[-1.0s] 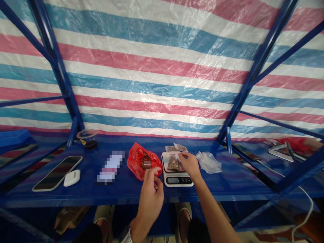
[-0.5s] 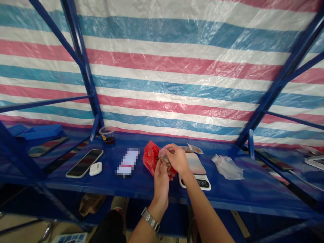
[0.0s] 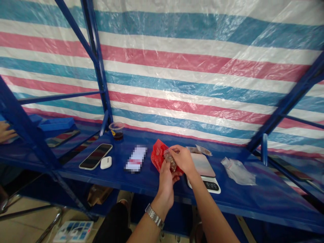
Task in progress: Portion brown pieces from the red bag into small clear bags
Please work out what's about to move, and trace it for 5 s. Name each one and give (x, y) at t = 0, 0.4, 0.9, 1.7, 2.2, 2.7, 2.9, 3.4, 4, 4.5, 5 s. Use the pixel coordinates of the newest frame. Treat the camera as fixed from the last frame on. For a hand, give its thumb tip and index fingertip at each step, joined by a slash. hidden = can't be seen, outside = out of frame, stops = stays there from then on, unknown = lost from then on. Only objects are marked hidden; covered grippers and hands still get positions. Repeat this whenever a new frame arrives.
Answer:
small clear zip bag: (171, 160) (171, 161) (175, 157) (198, 164) (197, 164) (197, 164) (197, 164) (188, 157) (170, 158) (171, 159) (170, 156)
left hand: (172, 159)/(175, 160) (172, 159)/(176, 161) (176, 161)/(169, 150) (178, 166)/(173, 153) (178, 167)/(174, 156) (180, 168)/(177, 157) (180, 169)/(178, 158) (180, 165)/(174, 159) (172, 158)/(172, 157) (171, 159)/(174, 162) (171, 158)/(167, 152)
right hand: (171, 149)/(168, 151) (171, 150)/(169, 151) (178, 150)/(177, 151) (211, 155)/(209, 154) (212, 157)/(209, 156) (209, 157)/(208, 156) (208, 156)/(207, 156) (193, 147)/(190, 144) (171, 149)/(168, 148) (172, 149)/(169, 149) (175, 149)/(174, 147)

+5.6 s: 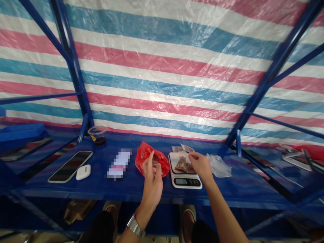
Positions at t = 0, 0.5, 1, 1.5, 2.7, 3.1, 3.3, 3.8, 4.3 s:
small clear zip bag: (183, 163) (183, 164) (183, 164) (183, 164) (154, 157) (154, 158) (155, 158) (159, 157) (182, 163)
right hand: (189, 155)/(188, 155) (198, 155)/(195, 155) (197, 155)/(194, 155) (190, 153)/(187, 152) (156, 152)/(155, 149) (157, 153)/(156, 149) (158, 153)/(156, 149) (163, 153)/(162, 151) (191, 155)/(190, 153)

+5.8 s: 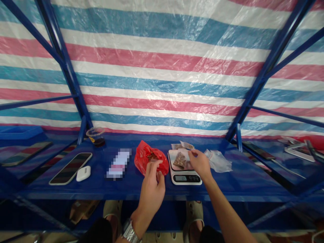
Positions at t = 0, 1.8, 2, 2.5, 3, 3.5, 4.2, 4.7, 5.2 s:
small clear zip bag: (181, 160) (155, 158) (159, 154) (180, 160) (185, 162) (184, 161) (183, 161) (180, 158) (161, 157)
left hand: (159, 172)/(163, 162) (154, 157)/(154, 153) (154, 159)/(153, 148) (142, 155)/(139, 147) (139, 153)/(146, 146) (139, 158)/(144, 153) (156, 166)/(164, 159) (168, 163)/(166, 153) (160, 154)/(163, 153)
right hand: (189, 151)/(188, 153) (158, 149)/(158, 148) (165, 147)/(165, 147) (184, 149)/(183, 148) (165, 149)/(161, 148) (173, 146)/(170, 144) (191, 149)/(189, 149) (183, 147)/(181, 148) (166, 151)/(169, 144)

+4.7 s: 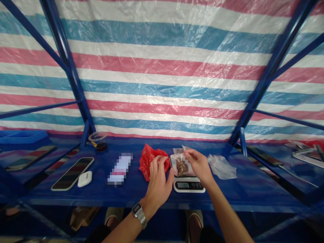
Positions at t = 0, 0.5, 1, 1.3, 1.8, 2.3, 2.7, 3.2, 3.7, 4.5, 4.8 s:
small clear zip bag: (182, 165) (163, 164) (166, 169) (166, 171) (164, 173) (165, 175) (167, 148) (165, 151) stops
small clear zip bag: hidden hidden hidden hidden hidden hidden hidden (212, 162) (173, 169) (157, 183) (154, 192)
left hand: (170, 169)/(168, 158) (161, 160)/(165, 159) (164, 160)/(167, 161) (164, 162)/(167, 162) (164, 163)/(167, 165) (163, 164)/(169, 163) (155, 160)/(163, 163) (154, 161)/(162, 166) (180, 178)/(172, 158) (165, 194)/(167, 183) (159, 202)/(160, 195)
right hand: (185, 153)/(183, 154) (168, 157)/(171, 149) (170, 161)/(172, 152) (168, 161)/(171, 153) (166, 164)/(169, 152) (173, 161)/(176, 154) (179, 142)/(178, 141) (212, 158)/(207, 159) (178, 170)/(173, 171) (165, 194)/(151, 187) (160, 200)/(151, 207)

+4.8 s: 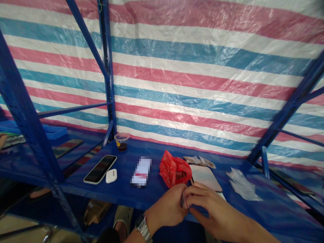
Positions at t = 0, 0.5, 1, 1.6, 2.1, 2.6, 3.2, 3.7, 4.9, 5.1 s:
red plastic bag: (174, 169) (174, 169) (174, 168) (178, 171) (176, 170) (176, 170) (175, 171) (175, 172) (179, 174) (179, 174)
small clear zip bag: (185, 199) (172, 187) (172, 175) (172, 178) (170, 175) (169, 170) (163, 167) (160, 168) (167, 171) (170, 171)
small clear scoop cup: (179, 175) (179, 175) (179, 175) (179, 175) (179, 172) (178, 170) (178, 169) (177, 168) (184, 166) (185, 167)
left hand: (189, 210)/(191, 203) (172, 187)/(175, 189) (170, 174)/(173, 172) (171, 178)/(170, 178) (169, 174)/(167, 170) (167, 173)/(172, 171) (167, 172)/(168, 164) (167, 172)/(166, 164) (169, 170)/(169, 164) (168, 172)/(170, 166)
right hand: (192, 208)/(185, 213) (192, 185)/(182, 186) (187, 170)/(184, 164) (192, 166)/(185, 162) (187, 170)/(181, 166) (185, 175)/(179, 173) (182, 167)/(175, 164) (181, 172)/(173, 168) (182, 169)/(175, 165) (179, 173)/(172, 168)

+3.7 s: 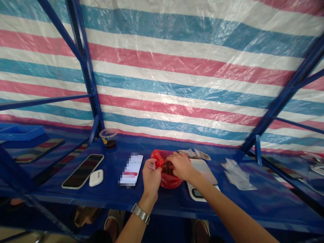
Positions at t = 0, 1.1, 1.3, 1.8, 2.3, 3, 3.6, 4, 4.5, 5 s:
small clear zip bag: (152, 165) (159, 168) (162, 168) (163, 168) (164, 166) (160, 174) (158, 172) (158, 172) (159, 172) (164, 173)
small clear scoop cup: (169, 165) (172, 164) (173, 166) (170, 165) (174, 163) (177, 173) (174, 173) (175, 171) (175, 167) (175, 171)
left hand: (159, 169)/(158, 161) (161, 166)/(161, 160) (160, 170)/(163, 162) (165, 169)/(165, 164) (168, 168)/(166, 161) (160, 174)/(158, 174) (160, 178)/(160, 172) (164, 176)/(163, 169) (163, 173)/(162, 173) (166, 172)/(168, 172)
right hand: (175, 167)/(166, 164) (175, 166)/(167, 161) (172, 170)/(163, 166) (169, 170)/(164, 164) (173, 166)/(167, 161) (181, 176)/(171, 170) (178, 179)/(165, 172) (179, 180)/(165, 170) (179, 173)/(170, 164) (177, 175)/(165, 169)

